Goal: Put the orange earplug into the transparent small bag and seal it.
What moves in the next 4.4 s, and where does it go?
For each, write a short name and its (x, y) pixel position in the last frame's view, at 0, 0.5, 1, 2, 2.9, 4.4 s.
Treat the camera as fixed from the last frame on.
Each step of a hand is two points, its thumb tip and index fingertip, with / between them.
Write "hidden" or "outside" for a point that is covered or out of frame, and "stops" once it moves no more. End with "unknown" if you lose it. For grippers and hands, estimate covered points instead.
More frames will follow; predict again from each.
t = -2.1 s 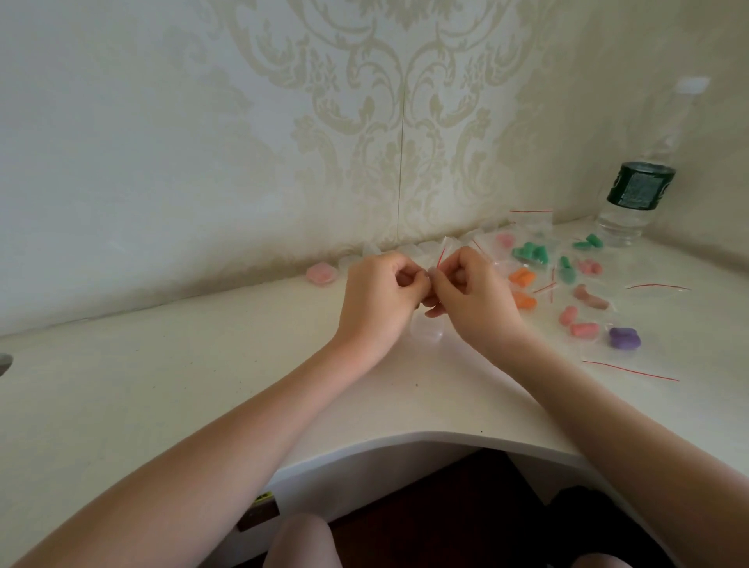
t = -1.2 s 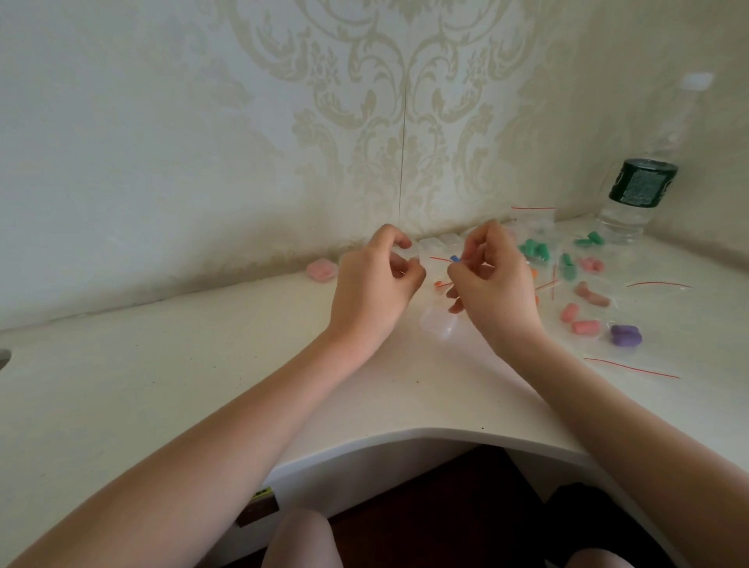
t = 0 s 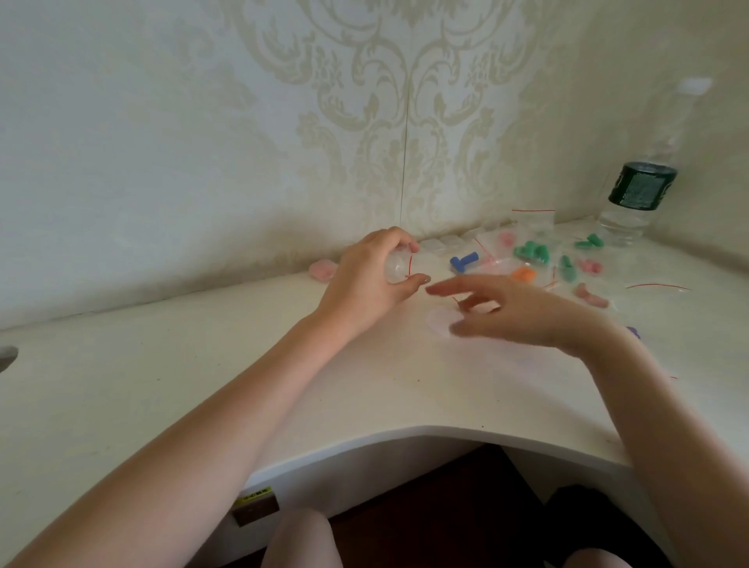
small clear zip bag: (399, 267) (408, 270) (422, 282) (434, 263) (434, 264) (423, 270)
pair of orange earplugs: hidden hidden hidden (418, 270) (425, 268) (436, 269)
left hand: (427, 274)/(416, 245) (434, 289)/(429, 251) (440, 294)/(443, 221) (408, 250)/(406, 249) (417, 256)/(414, 259) (394, 265)/(369, 256)
right hand: (445, 324)/(421, 292) (437, 322)/(434, 292) (422, 278)/(402, 284) (430, 269)/(423, 264) (425, 274)/(425, 267) (439, 277)/(442, 283)

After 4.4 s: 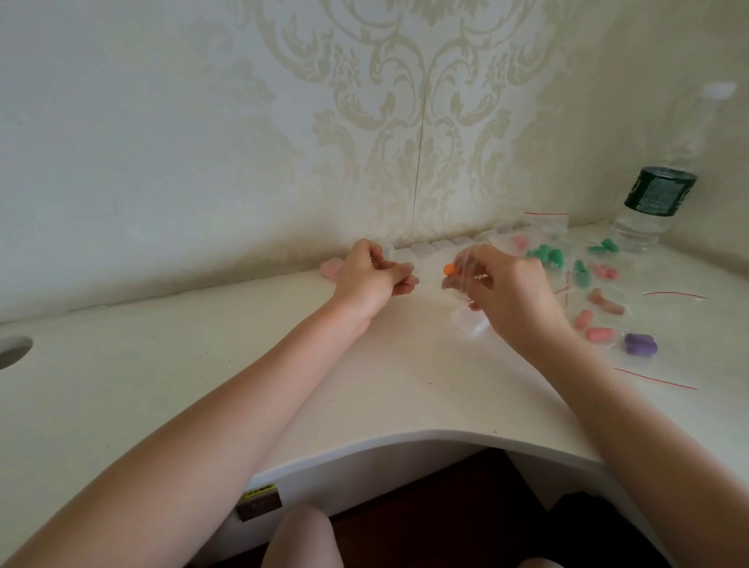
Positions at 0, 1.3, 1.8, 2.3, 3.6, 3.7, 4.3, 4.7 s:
small clear zip bag: (435, 272) (415, 285) (417, 285) (418, 284) hidden hidden hidden hidden
pair of orange earplugs: (449, 271) (448, 266) (441, 277) hidden (417, 298) hidden hidden hidden
small clear plastic case: (469, 321) (469, 321) (469, 321) (472, 319) (442, 273) (441, 274) (452, 269) (455, 273)
left hand: (406, 266)/(381, 256) (395, 247)/(403, 241) (434, 264)/(459, 270) (392, 278)/(428, 277) (438, 255)/(442, 283) (439, 256)/(444, 285) (444, 277)/(442, 254) (437, 284)/(448, 261)
right hand: (452, 279)/(456, 285) (453, 275)/(443, 263) (433, 283)/(443, 261) (438, 331)/(450, 308) (439, 278)/(432, 269) (441, 281)/(429, 271) (454, 264)/(436, 253) (459, 275)/(435, 256)

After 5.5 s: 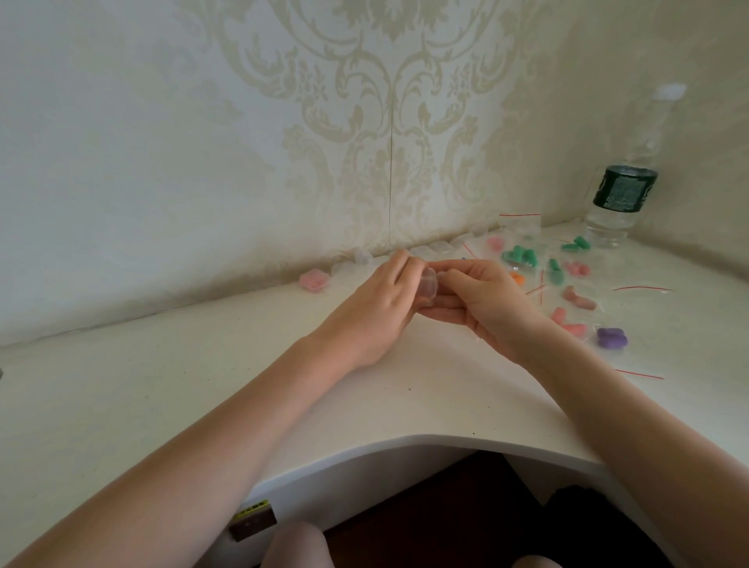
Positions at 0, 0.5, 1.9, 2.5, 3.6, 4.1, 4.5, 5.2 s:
pair of orange earplugs: hidden (401, 274) (400, 288) (420, 290) (409, 294) (412, 290) (420, 281) (424, 289)
small clear plastic case: (427, 283) (422, 269) (453, 279) (451, 280) (435, 303) (443, 297) (443, 292) (431, 296)
left hand: (415, 293)/(423, 276) (416, 265)/(416, 253) (423, 296)/(411, 285) (430, 292)/(429, 263) (414, 296)/(410, 287) (416, 293)/(414, 278) (410, 284)/(419, 274) (417, 294)/(421, 280)
right hand: (436, 284)/(409, 275) (435, 264)/(420, 269) (439, 282)/(438, 280) (437, 281)/(440, 278) (427, 306)/(416, 278) (419, 292)/(418, 285) (426, 280)/(428, 279) (426, 290)/(428, 279)

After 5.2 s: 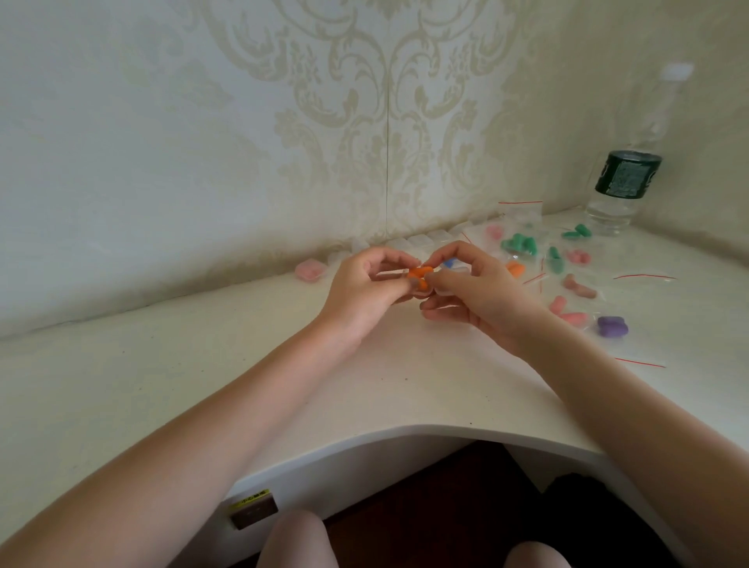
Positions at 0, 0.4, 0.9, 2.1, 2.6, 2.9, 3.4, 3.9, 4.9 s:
pair of orange earplugs: (421, 278) (422, 278) (417, 278) (406, 282) (413, 276) (409, 276) (408, 273) (393, 295) hidden
small clear plastic case: (428, 285) (428, 285) (430, 280) (406, 282) (407, 268) (402, 268) (404, 265) (399, 287) (422, 272)
left hand: (414, 283)/(418, 268) (421, 281)/(424, 266) (402, 264)/(411, 258) (406, 277)/(405, 275) (408, 280)/(410, 273) (409, 289)/(412, 275) (405, 264)/(407, 257) (413, 274)/(418, 271) (425, 275)/(419, 266)
right hand: (423, 279)/(425, 268) (425, 278)/(423, 269) (449, 266)/(418, 259) (413, 275)/(425, 260) (414, 271)/(429, 262) (421, 276)/(424, 277) (426, 268)/(419, 270) (408, 293)/(423, 218) (412, 275)/(427, 235)

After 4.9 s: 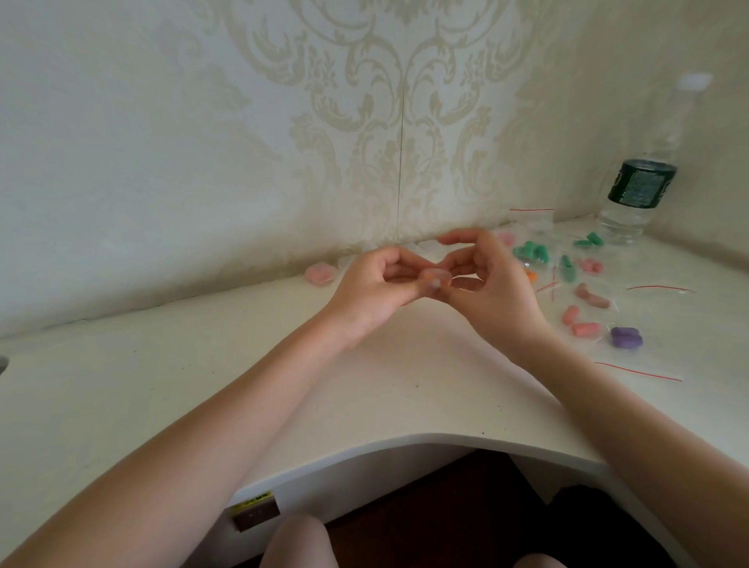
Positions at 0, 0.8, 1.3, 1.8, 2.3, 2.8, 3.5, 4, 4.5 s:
small clear zip bag: hidden hidden (515, 247) (581, 267) (653, 289) stops
small clear plastic case: (435, 279) hidden hidden hidden hidden hidden (320, 294) stops
small clear zip bag: (536, 283) (536, 283) (536, 283) (536, 283) (536, 283) (518, 266) (495, 243) (464, 256) (437, 274)
pair of orange earplugs: (531, 275) (531, 275) (531, 275) (531, 275) (531, 275) (501, 260) (463, 242) (443, 264) hidden
small clear plastic case: (368, 251) (368, 251) (368, 251) (366, 260) (366, 260) (363, 264) (447, 307) (443, 304) (442, 320)
left hand: (437, 281)/(431, 272) (324, 280)/(331, 270) (345, 285)/(356, 263) (347, 279)/(355, 266) (355, 280)/(357, 254) (362, 274)/(355, 253) (453, 325)/(448, 286) (461, 317)/(455, 289) (441, 262)/(435, 266)
right hand: (424, 281)/(441, 241) (386, 299)/(383, 264) (569, 259)/(536, 227) (606, 268)/(612, 304) (534, 240)/(530, 239) (509, 272)/(494, 251) (524, 235)/(507, 236) (482, 247)/(480, 250) (431, 279)/(444, 288)

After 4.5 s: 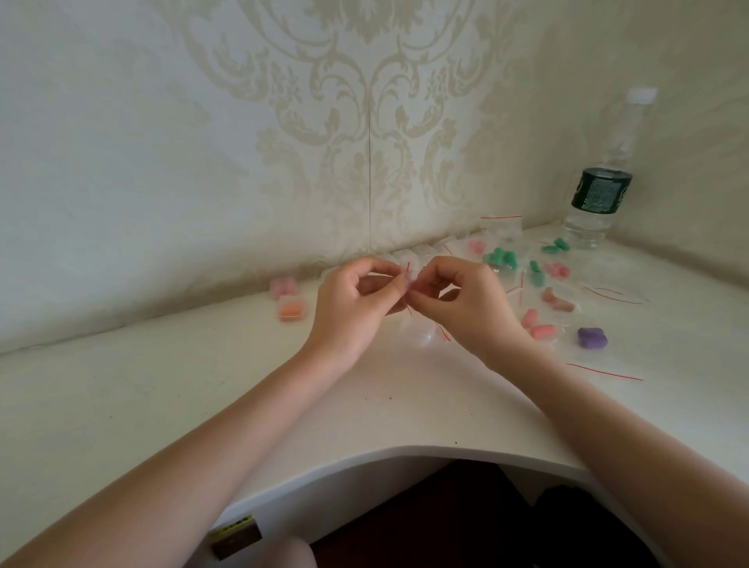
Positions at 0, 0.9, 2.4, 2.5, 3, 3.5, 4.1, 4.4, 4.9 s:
small clear zip bag: (406, 285) (410, 282) (417, 268) (414, 267) (417, 271) (424, 269) (418, 274) (416, 282) (413, 270)
pair of orange earplugs: hidden hidden (384, 269) (384, 269) (397, 277) (402, 272) (398, 276) (396, 284) (388, 277)
left hand: (411, 273)/(405, 277) (410, 265)/(415, 291) (373, 256)/(377, 258) (371, 255)/(372, 258) (382, 262)/(383, 266) (391, 275)/(379, 256) (389, 273)/(380, 254) (389, 273)/(382, 266) (378, 264)/(360, 255)
right hand: (401, 290)/(414, 298) (411, 274)/(421, 299) (442, 274)/(410, 264) (434, 266)/(402, 269) (413, 280)/(409, 268) (434, 277)/(413, 256) (406, 279)/(396, 275) (397, 289)/(401, 287) (414, 270)/(413, 272)

